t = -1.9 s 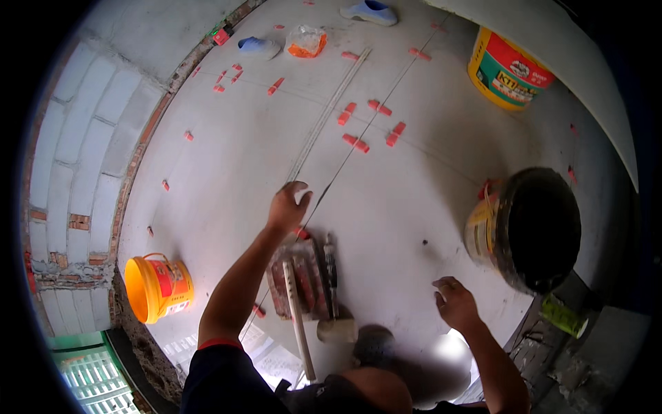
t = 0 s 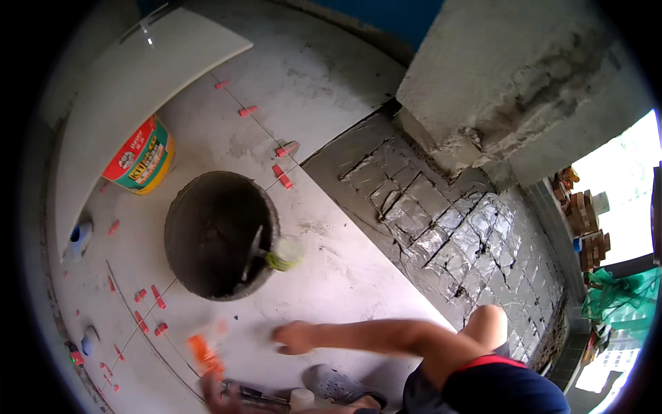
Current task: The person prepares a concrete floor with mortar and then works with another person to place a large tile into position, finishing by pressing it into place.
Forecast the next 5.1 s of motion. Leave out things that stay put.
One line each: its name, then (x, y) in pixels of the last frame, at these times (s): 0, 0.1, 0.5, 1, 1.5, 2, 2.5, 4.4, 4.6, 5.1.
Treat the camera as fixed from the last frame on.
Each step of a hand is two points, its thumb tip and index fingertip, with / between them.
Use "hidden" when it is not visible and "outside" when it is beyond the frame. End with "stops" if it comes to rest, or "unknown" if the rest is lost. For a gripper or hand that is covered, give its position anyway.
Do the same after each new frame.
clear and orange plastic bag of clips: (207, 350) (251, 349) (315, 320) (328, 332) (339, 333) stops
left hand: (214, 390)/(198, 378) (267, 378)/(255, 365) (330, 341)/(323, 332) (342, 350)/(333, 347) (449, 367)/(448, 360) (424, 364)/(423, 355) (409, 370)/(403, 367) (376, 349)/(371, 345) (332, 334)/(324, 327) (327, 337)/(324, 328)
right hand: (281, 349)/(274, 340) (335, 352)/(328, 344) (468, 324)/(463, 317) (420, 390)/(414, 385) (460, 360)/(453, 357) (500, 393)/(500, 393) (496, 399)/(505, 384) (509, 384)/(510, 384) (493, 381)/(494, 387) (480, 374)/(483, 376)

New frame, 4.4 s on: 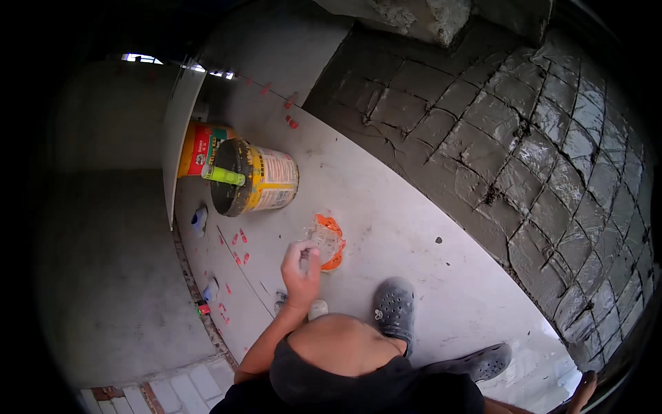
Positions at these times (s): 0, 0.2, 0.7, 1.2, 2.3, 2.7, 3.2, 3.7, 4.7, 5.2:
left hand: (329, 257)/(326, 251) (326, 245)/(320, 237) (320, 247)/(319, 238) (355, 263)/(352, 262) (450, 320)/(448, 318) (449, 317)/(447, 315) stops
right hand: (586, 372)/(588, 372) (560, 360)/(559, 372) (526, 344)/(530, 349) (503, 329)/(509, 323) (553, 351)/(556, 344) (569, 357)/(572, 353) (566, 350)/(571, 346) (522, 356)/(529, 349) (563, 347)/(565, 345) (564, 347)/(562, 344)

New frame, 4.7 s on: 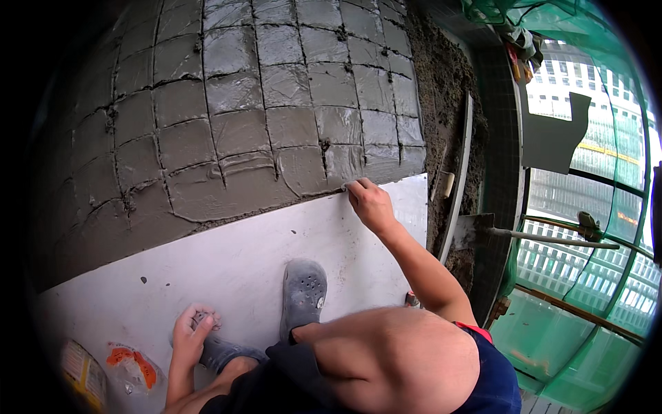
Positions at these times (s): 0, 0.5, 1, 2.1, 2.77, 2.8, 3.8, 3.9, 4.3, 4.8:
clear tile leveling clip: hidden hidden hidden hidden hidden hidden (244, 299) (245, 256) (233, 220) (235, 220)
left hand: (211, 318)/(212, 314) (210, 317)/(212, 313) (222, 324)/(217, 314) (224, 319)/(220, 313) (217, 322)/(213, 315) (216, 322)/(213, 314) (233, 318)/(229, 311) (231, 319)/(226, 312) (226, 321)/(219, 315) (221, 318)/(215, 314)
right hand: (353, 193)/(353, 190) (356, 190)/(351, 191) (313, 249)/(315, 239) (362, 192)/(349, 189) (363, 198)/(357, 189) (364, 200)/(360, 190) (245, 294)/(245, 288) (249, 262)/(248, 256) (250, 225)/(241, 220) (251, 224)/(243, 222)

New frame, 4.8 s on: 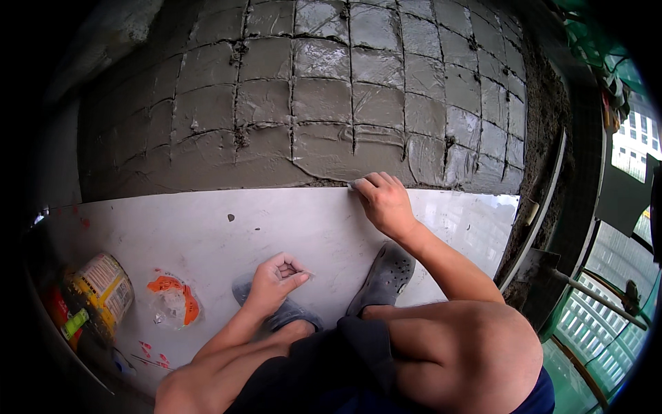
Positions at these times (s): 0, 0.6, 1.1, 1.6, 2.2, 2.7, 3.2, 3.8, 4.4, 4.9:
clear tile leveling clip: (307, 275) (212, 204) (225, 185) (229, 187) (239, 193) (233, 194) hidden hidden hidden (228, 193)
left hand: (306, 277)/(301, 271) (213, 203)/(211, 198) (220, 195)/(222, 187) (216, 198)/(228, 185) (227, 197)/(237, 190) (226, 202)/(226, 186) (185, 293)/(183, 293) (153, 314)/(153, 314) (147, 286)/(147, 284) (182, 246)/(188, 252)
right hand: (367, 195)/(360, 190) (365, 195)/(356, 186) (366, 270)/(364, 265) (362, 264)/(362, 260) (360, 261)/(359, 256) (364, 268)/(364, 265) (371, 261)/(364, 244) (356, 231)/(350, 229) (188, 248)/(182, 234) (186, 261)/(185, 247)

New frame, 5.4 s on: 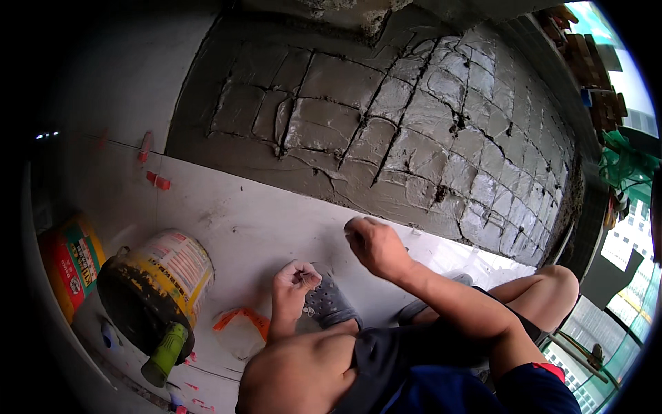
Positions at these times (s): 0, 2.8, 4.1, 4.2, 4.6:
clear tile leveling clip: (350, 230) (324, 198) stops
clear tile leveling clip: (302, 277) (192, 157) (180, 147) (178, 150) (179, 157)
left hand: (320, 275)/(314, 275) (187, 161)/(188, 155) (176, 147)/(178, 143) (173, 152)/(174, 148) (172, 168)/(176, 165)
right hand: (353, 238)/(352, 231) (328, 270)/(325, 265) (319, 263)/(319, 259) stops

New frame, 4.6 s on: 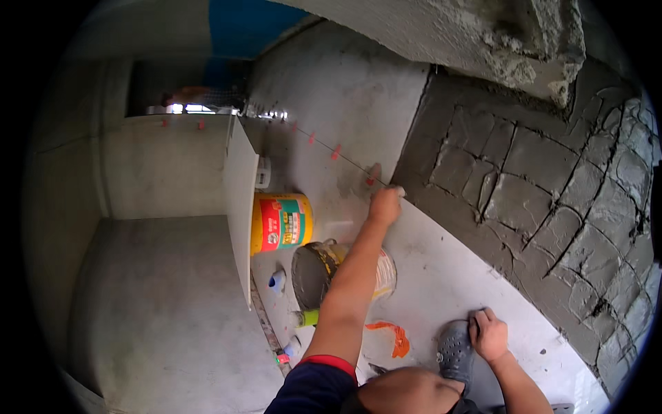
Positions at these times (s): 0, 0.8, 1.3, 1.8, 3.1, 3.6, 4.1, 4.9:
left hand: (392, 199)/(397, 197) (399, 195)/(401, 196) (395, 199)/(401, 197) (426, 246)/(423, 233) (396, 338)/(395, 333) (437, 344)/(442, 342) (433, 284)/(430, 287) (390, 340)/(390, 339)
right hand: (471, 325)/(471, 320) (471, 322)/(473, 318) (469, 319)/(471, 314) (473, 319)/(474, 316) (475, 314)/(475, 308) (431, 342)/(432, 326) (451, 301)/(451, 293) (575, 366)/(580, 359)

